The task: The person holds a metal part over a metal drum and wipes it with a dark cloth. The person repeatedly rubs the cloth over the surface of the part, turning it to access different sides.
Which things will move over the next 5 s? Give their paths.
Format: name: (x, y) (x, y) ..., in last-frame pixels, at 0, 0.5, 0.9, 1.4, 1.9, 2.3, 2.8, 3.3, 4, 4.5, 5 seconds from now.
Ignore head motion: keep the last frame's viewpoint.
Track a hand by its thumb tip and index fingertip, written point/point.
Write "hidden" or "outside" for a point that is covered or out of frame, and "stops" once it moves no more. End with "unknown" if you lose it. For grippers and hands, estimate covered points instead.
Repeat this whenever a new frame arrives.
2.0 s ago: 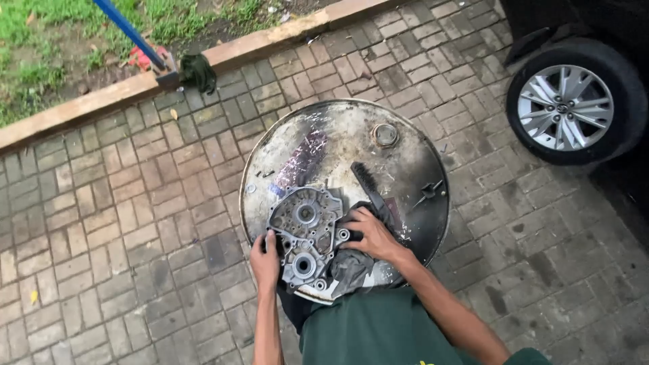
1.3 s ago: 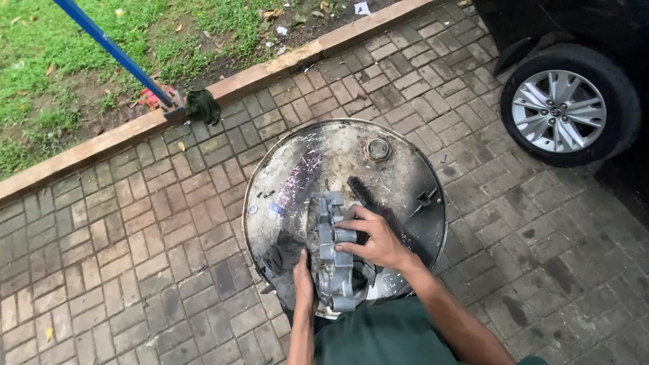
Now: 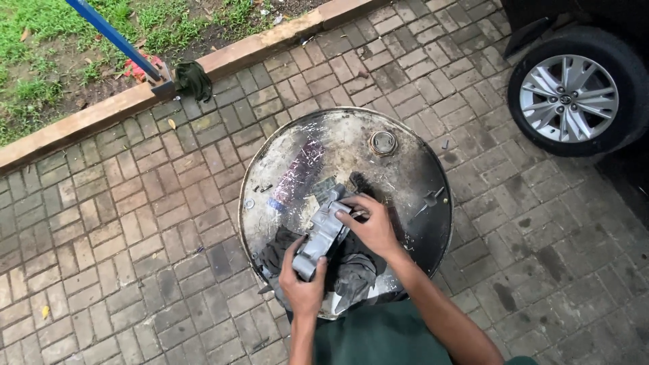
silver metal engine casing: (323, 233) (311, 230) (315, 241) (321, 254) (323, 262) (325, 261) (311, 255) (321, 259) (319, 268) stops
black-handled wire brush: (363, 187) (372, 199) (370, 201) (391, 198) (380, 225) (309, 271) (333, 290) (344, 294) (343, 294) (343, 293) (358, 310)
left hand: (322, 257)/(304, 239) (290, 255)/(284, 243) (298, 266)/(287, 249) (302, 285)/(290, 264) (308, 293)/(294, 270) (312, 295)/(294, 274) (292, 284)/(281, 265) (306, 288)/(289, 270) (304, 294)/(290, 274) (306, 293)/(293, 277) (303, 291)/(289, 273)
right hand: (337, 214)/(340, 202) (379, 221)/(382, 211) (374, 226)/(386, 212) (395, 221)/(406, 215) (388, 253)/(374, 253) (326, 284)/(334, 300) (346, 303)/(354, 325) (353, 313)/(357, 326) (349, 314)/(354, 325) (346, 316)/(354, 332) (363, 328)/(373, 341)

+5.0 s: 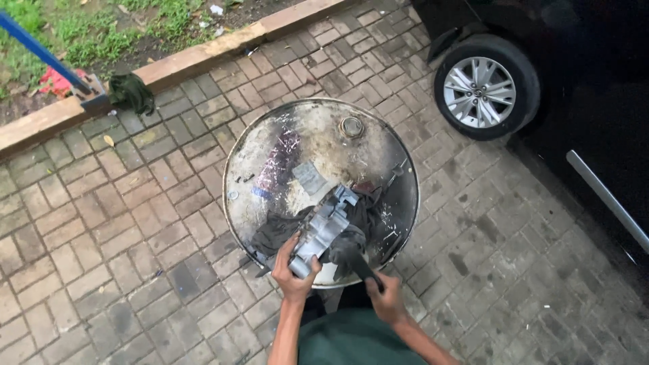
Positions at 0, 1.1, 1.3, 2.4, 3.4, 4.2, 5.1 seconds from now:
silver metal engine casing: (322, 229) (317, 224) (317, 225) (311, 218) stops
black-handled wire brush: (360, 266) (338, 241) (340, 243) (310, 221) (361, 254) (389, 227) (362, 260)
gray rag: (346, 248) (346, 248) (346, 248) hidden (344, 249) (350, 235) (330, 241)
left hand: (312, 255)/(296, 240) (309, 251)/(291, 237) (311, 250)/(291, 237) (300, 245)/(284, 232) (300, 246)/(282, 234) (310, 248)/(290, 237) (322, 260)/(285, 233)
right hand: (367, 280)/(375, 293) (357, 253)/(356, 233) (352, 268)/(345, 235) (326, 246)/(307, 214) (368, 268)/(356, 245) (410, 244)/(396, 219) (380, 265)/(361, 252)

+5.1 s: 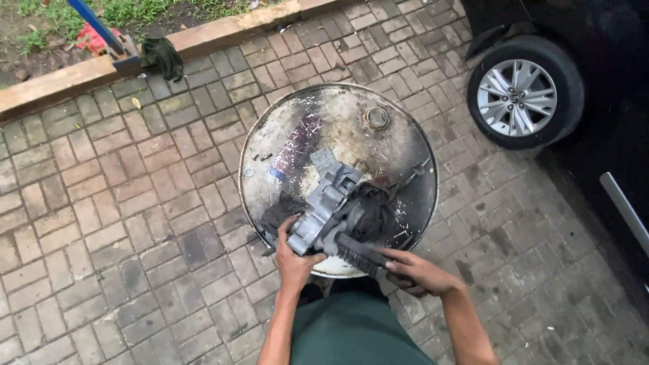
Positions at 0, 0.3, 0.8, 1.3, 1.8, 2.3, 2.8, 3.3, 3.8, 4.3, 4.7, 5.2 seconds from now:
black-handled wire brush: (369, 257) (360, 259) (432, 232) (344, 220) (325, 212) (329, 215) (343, 227) (353, 236) (342, 215) (335, 208) (331, 204) (336, 209)
gray rag: (340, 233) (329, 235) (324, 239) (321, 245) (327, 248) (321, 242) stops
left hand: (329, 251)/(296, 218) (319, 237)/(294, 217) (313, 237)/(291, 217) (319, 246)/(296, 216) (312, 254)/(309, 220) (305, 245)/(296, 216) (305, 241)/(302, 216) (305, 240)/(306, 215) (315, 237)/(303, 216) (311, 242)/(307, 214) (309, 240)/(308, 213) (317, 235)/(303, 214)
right hand: (387, 265)/(369, 249) (381, 265)/(362, 253) (432, 243)/(426, 224) (352, 241)/(347, 206) (341, 232)/(326, 200) (337, 237)/(333, 201) (353, 250)/(344, 220) (361, 258)/(355, 226) (348, 236)/(346, 199) (342, 232)/(340, 194) (339, 230)/(333, 196) (343, 233)/(344, 194)

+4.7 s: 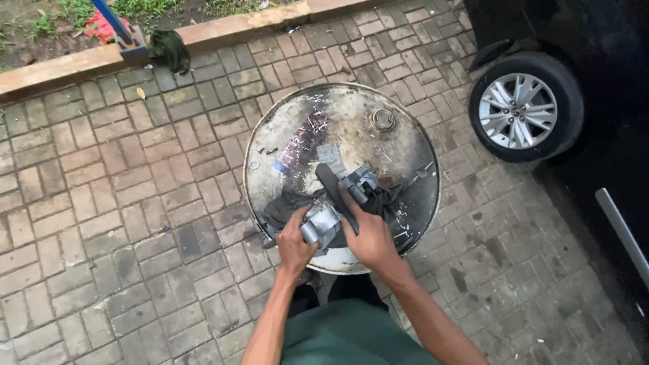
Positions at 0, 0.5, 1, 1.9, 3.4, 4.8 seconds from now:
black-handled wire brush: (336, 196) (340, 201) (379, 235) (340, 205) (363, 227) (354, 219)
right hand: (343, 221)/(338, 189) (346, 226)/(349, 187) (378, 261)/(388, 237) (344, 224)/(337, 203) (364, 254)/(361, 238) (359, 246)/(355, 216)

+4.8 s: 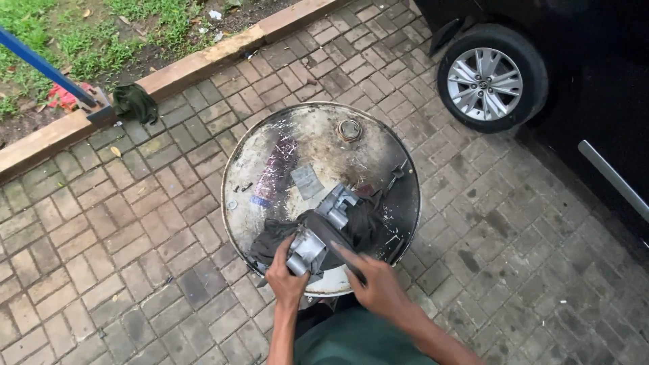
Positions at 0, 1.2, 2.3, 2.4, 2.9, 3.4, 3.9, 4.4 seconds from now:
black-handled wire brush: (335, 244) (349, 249) (331, 219) (350, 244) (353, 255) (352, 256) (345, 232) (340, 223)
left hand: (306, 256)/(291, 237) (304, 251)/(292, 230) (312, 248)/(301, 230) (304, 252)/(296, 230) (317, 247)/(298, 231) (307, 258)/(298, 237) (309, 263)/(300, 233) (312, 267)/(300, 237)
right hand: (345, 271)/(334, 242) (356, 273)/(348, 244) (336, 246)/(331, 226) (359, 269)/(349, 241) (357, 280)/(352, 251) (360, 281)/(353, 251) (358, 256)/(345, 228) (349, 248)/(336, 216)

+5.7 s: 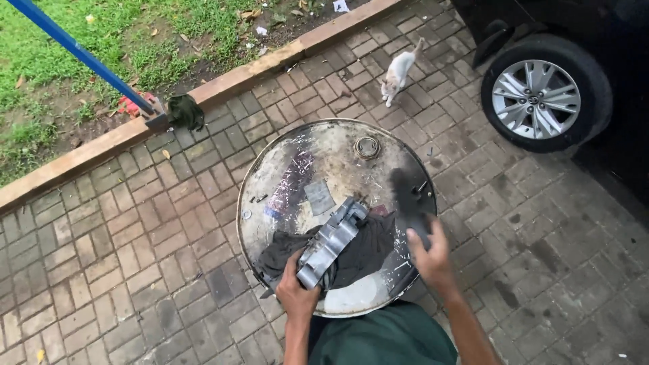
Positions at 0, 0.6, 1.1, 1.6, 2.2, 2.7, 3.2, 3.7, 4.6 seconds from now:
silver metal engine casing: (332, 243) (330, 242) (325, 241) (316, 241) (308, 243) (320, 242) stops
black-handled wire brush: (410, 207) (377, 211) (344, 227) (360, 233) (357, 213) (358, 230) (348, 237) (362, 221) (343, 234)
gray rag: (328, 278) (325, 277) (317, 273) (310, 278) (306, 279) (311, 278) stops
left hand: (311, 277)/(302, 251) (311, 272)/(301, 248) (298, 273)/(296, 243) (287, 277)/(287, 244) (284, 276)/(283, 247) (292, 273)/(292, 242) (297, 266)/(298, 238) stops
right hand: (411, 231)/(416, 216) (388, 223)/(385, 234) (360, 226)/(376, 242) (374, 227)/(398, 231) (371, 207)/(385, 224) (370, 226)/(395, 225) (360, 235)/(370, 227) (373, 220)/(400, 208) (351, 233)/(374, 228)

